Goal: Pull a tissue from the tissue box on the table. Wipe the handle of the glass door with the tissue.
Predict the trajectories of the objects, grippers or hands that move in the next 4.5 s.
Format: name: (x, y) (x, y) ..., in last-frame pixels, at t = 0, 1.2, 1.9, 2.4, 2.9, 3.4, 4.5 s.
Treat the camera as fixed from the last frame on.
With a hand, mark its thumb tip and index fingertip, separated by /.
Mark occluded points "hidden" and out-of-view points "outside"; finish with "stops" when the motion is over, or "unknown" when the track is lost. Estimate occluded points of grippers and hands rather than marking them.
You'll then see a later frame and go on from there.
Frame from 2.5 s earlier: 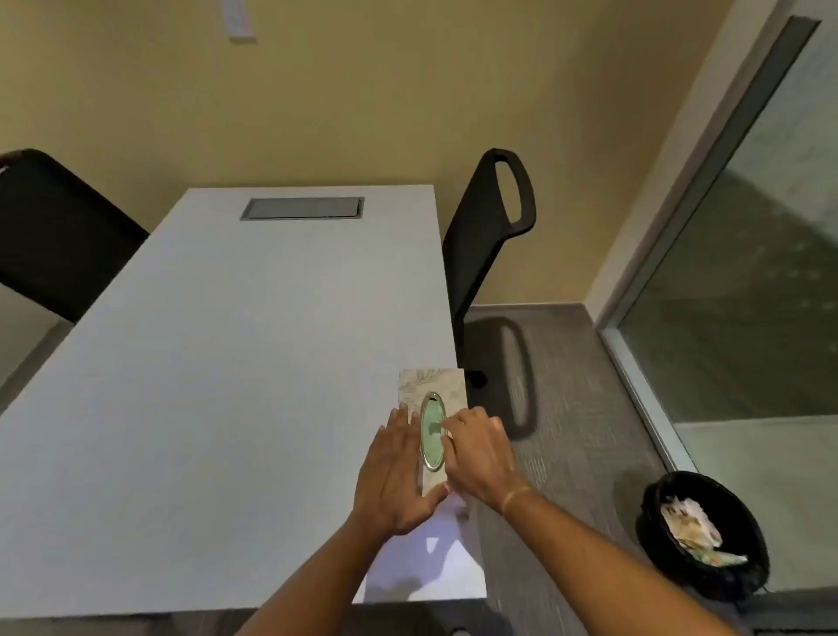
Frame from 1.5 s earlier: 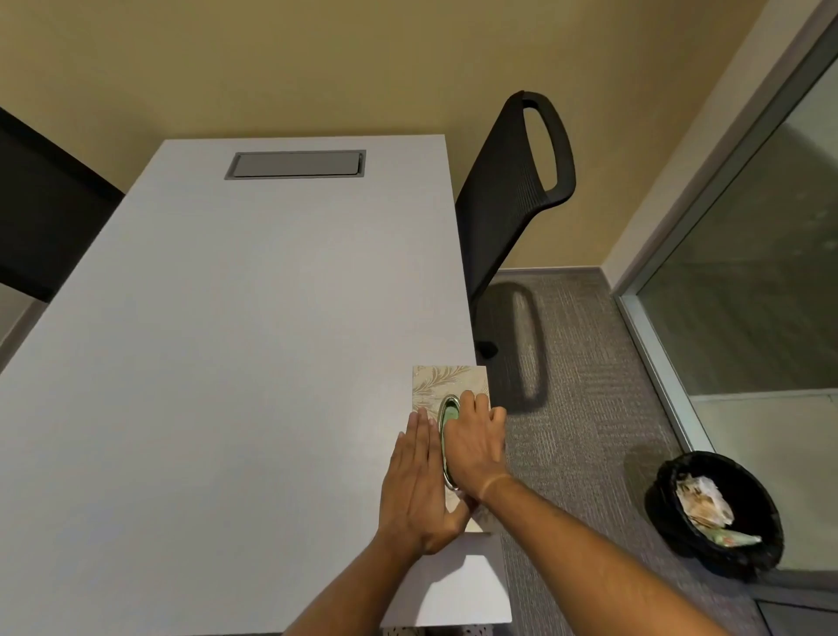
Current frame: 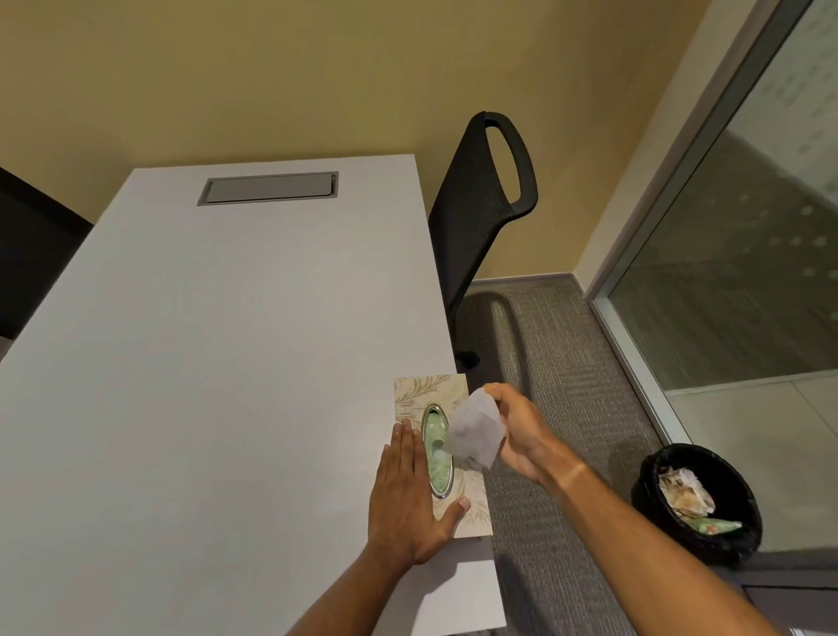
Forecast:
white paper tissue: (475, 430) (483, 449) (603, 484) outside hidden hidden outside
left hand: (468, 496)/(421, 433) (465, 494)/(421, 434) (549, 506)/(515, 428) outside outside outside outside
right hand: (483, 390)/(478, 402) (483, 440)/(478, 436) (608, 472)/(604, 467) outside outside unknown

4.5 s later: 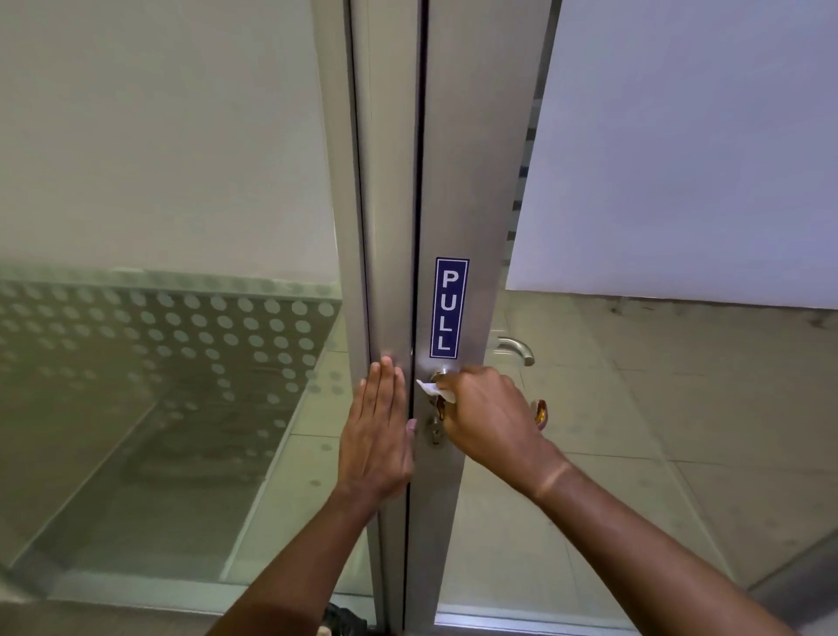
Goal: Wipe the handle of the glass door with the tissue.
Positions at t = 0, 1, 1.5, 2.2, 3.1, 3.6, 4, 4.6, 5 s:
white paper tissue: (435, 389) (433, 397) (472, 417) (561, 413) (436, 382) (433, 378) (436, 381) (442, 379) (449, 405)
left hand: (410, 420)/(393, 364) (404, 394)/(392, 352) (406, 394)/(394, 352) (405, 397)/(395, 352) (406, 401)/(394, 352) (403, 406)/(395, 350) (404, 402)/(396, 354) stops
right hand: (444, 397)/(438, 390) (434, 408)/(434, 389) (506, 432)/(480, 415) (570, 400)/(554, 410) (434, 394)/(440, 375) (418, 401)/(431, 381) (421, 385)/(438, 362) (439, 377)/(447, 373) (459, 389)/(457, 395)

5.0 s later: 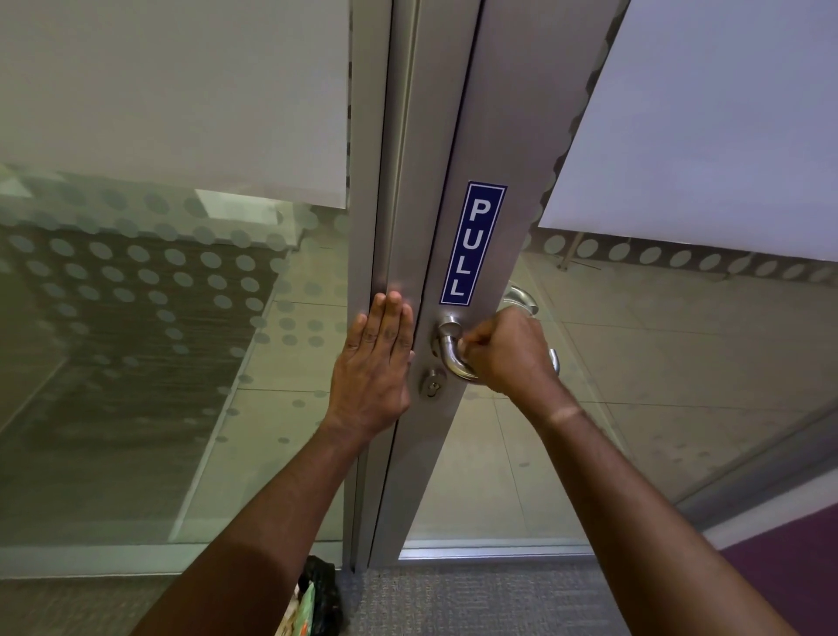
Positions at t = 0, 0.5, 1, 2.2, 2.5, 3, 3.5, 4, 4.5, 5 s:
white paper tissue: (465, 356) (480, 396) (455, 394) (437, 367) (478, 407) (472, 334) (454, 336) (437, 338) (460, 331) (485, 325)
right hand: (466, 338)/(463, 345) (467, 381)/(463, 372) (443, 387)/(445, 383) (436, 364)/(446, 359) (463, 390)/(466, 390) (470, 340)/(469, 330) (469, 348)/(458, 355) (440, 361)/(448, 341) (441, 386)/(442, 352) (493, 330)/(484, 310)

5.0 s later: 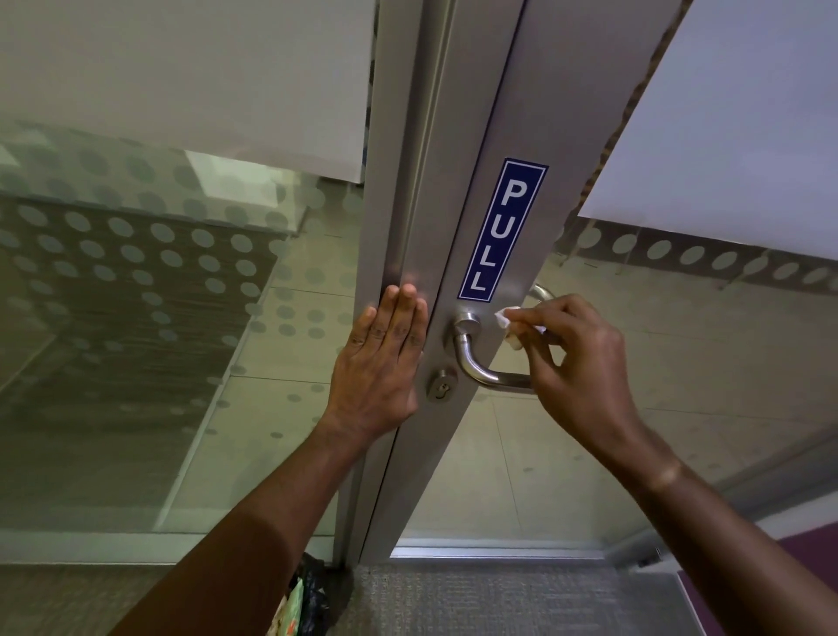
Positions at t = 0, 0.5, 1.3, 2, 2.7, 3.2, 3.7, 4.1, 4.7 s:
white paper tissue: (508, 324) (459, 311) (552, 333) (470, 330) (453, 317) (462, 317) (466, 322) (468, 326) (405, 395)
right hand: (517, 330)/(508, 308) (468, 358)/(472, 312) (554, 330)/(538, 308) (476, 348)/(469, 310) (451, 373)/(462, 326) (461, 338)/(464, 316) (480, 340)/(474, 346) (465, 346)/(470, 337) (439, 396)/(442, 380)

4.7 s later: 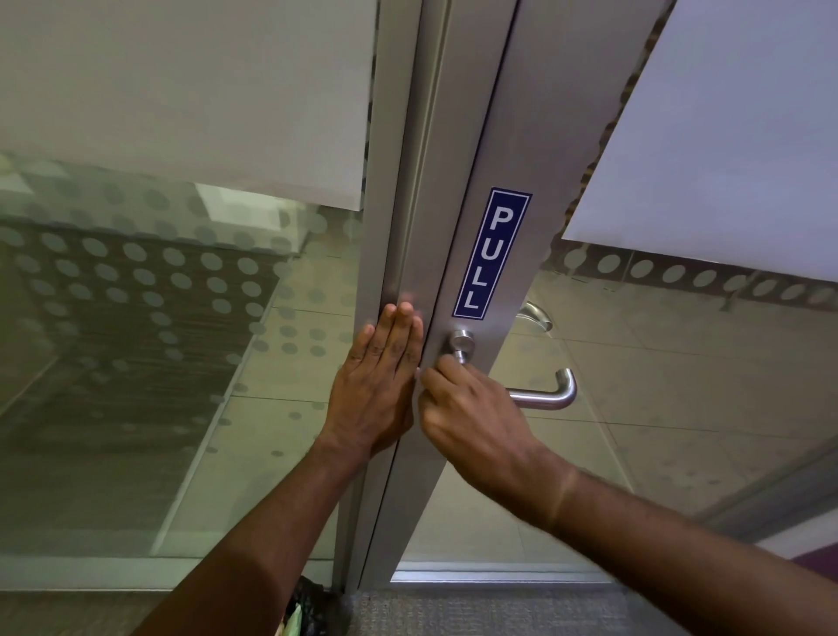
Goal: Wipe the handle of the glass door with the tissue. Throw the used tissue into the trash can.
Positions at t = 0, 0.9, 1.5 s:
white paper tissue: (403, 409) (322, 499) (243, 620)
left hand: (415, 370)/(413, 309) (305, 520)/(273, 464) outside
right hand: (436, 410)/(438, 395) (339, 502)/(330, 480) (259, 622)/(251, 607)

